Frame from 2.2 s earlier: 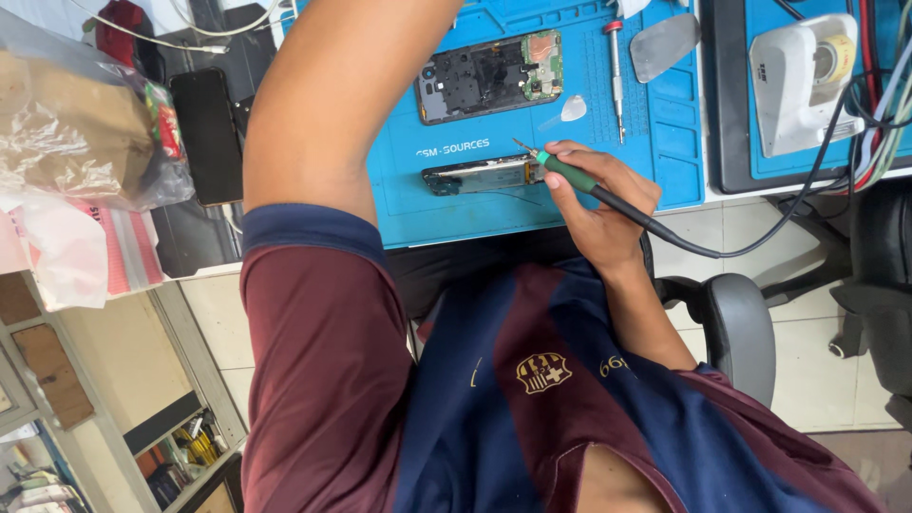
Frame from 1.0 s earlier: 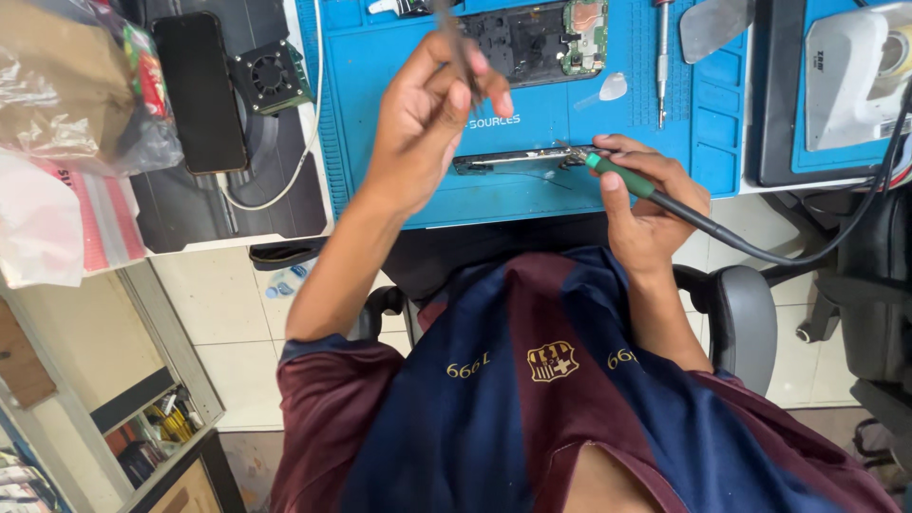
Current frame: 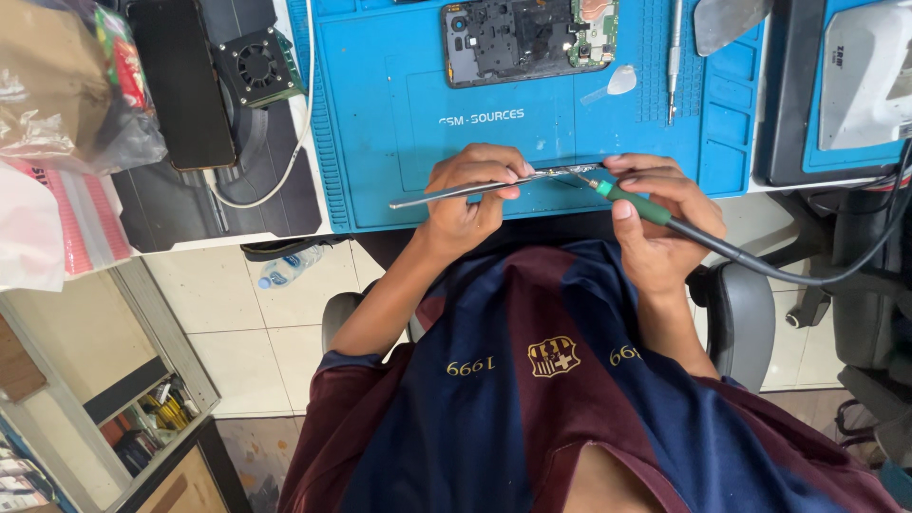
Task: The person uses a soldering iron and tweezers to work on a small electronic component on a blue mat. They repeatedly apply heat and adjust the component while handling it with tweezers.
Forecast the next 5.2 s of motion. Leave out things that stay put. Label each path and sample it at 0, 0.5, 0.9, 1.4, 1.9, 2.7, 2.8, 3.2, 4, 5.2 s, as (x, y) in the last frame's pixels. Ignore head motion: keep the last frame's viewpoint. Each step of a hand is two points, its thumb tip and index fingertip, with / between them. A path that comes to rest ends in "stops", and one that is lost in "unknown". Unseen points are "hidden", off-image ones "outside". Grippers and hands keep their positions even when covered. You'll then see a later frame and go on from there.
right hand: (613, 199)/(627, 184) (604, 195)/(622, 184) (600, 193)/(622, 183) stops

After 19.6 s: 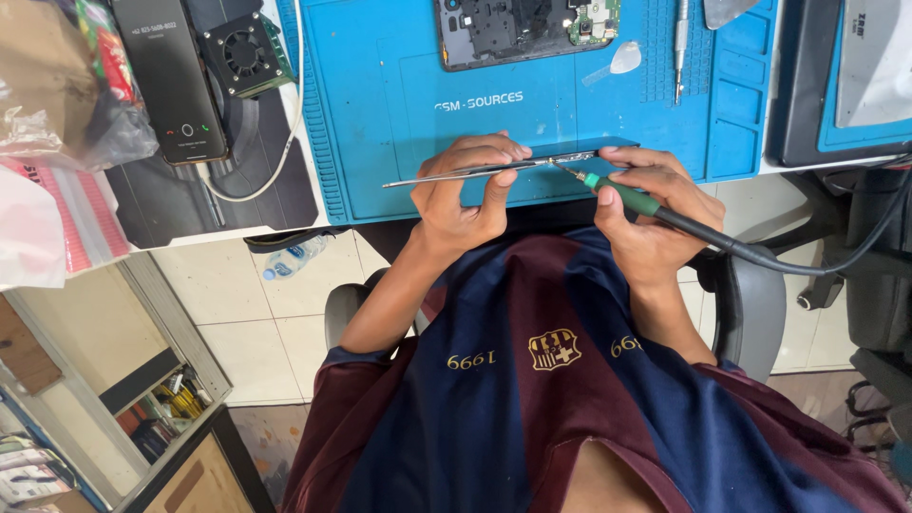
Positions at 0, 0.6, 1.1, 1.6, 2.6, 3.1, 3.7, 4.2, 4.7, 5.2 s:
metal tweezers: (465, 174) (464, 170) (466, 171) (467, 171) (469, 171) (461, 168) (444, 187) (491, 223) (498, 210) (494, 209)
left hand: (520, 163)/(507, 154) (517, 160)/(504, 153) (517, 157)/(506, 151) (519, 154)/(508, 151) (521, 155)/(511, 154) (517, 155)/(505, 151) (502, 170)/(489, 163) (527, 208)/(521, 198) (528, 198)/(524, 188) (521, 196)/(522, 187)

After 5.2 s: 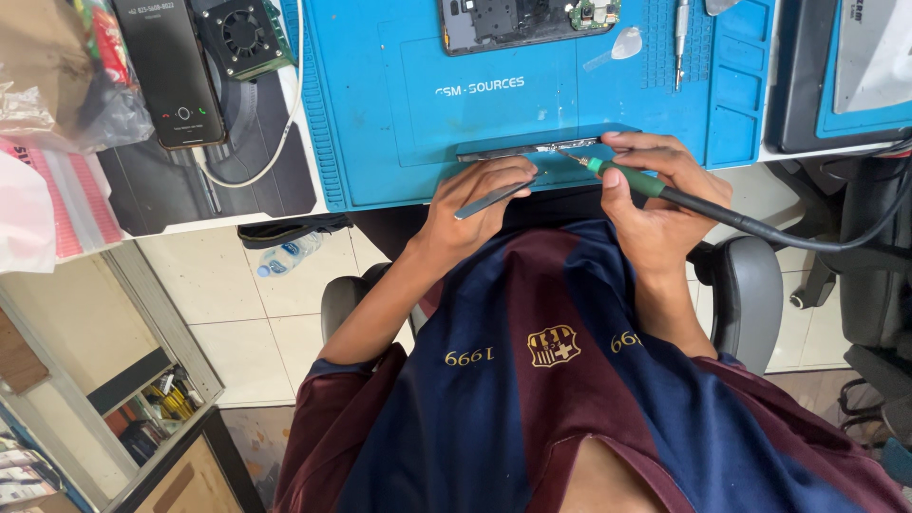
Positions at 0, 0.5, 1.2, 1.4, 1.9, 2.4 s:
metal tweezers: (497, 195) (508, 183) (518, 181) stops

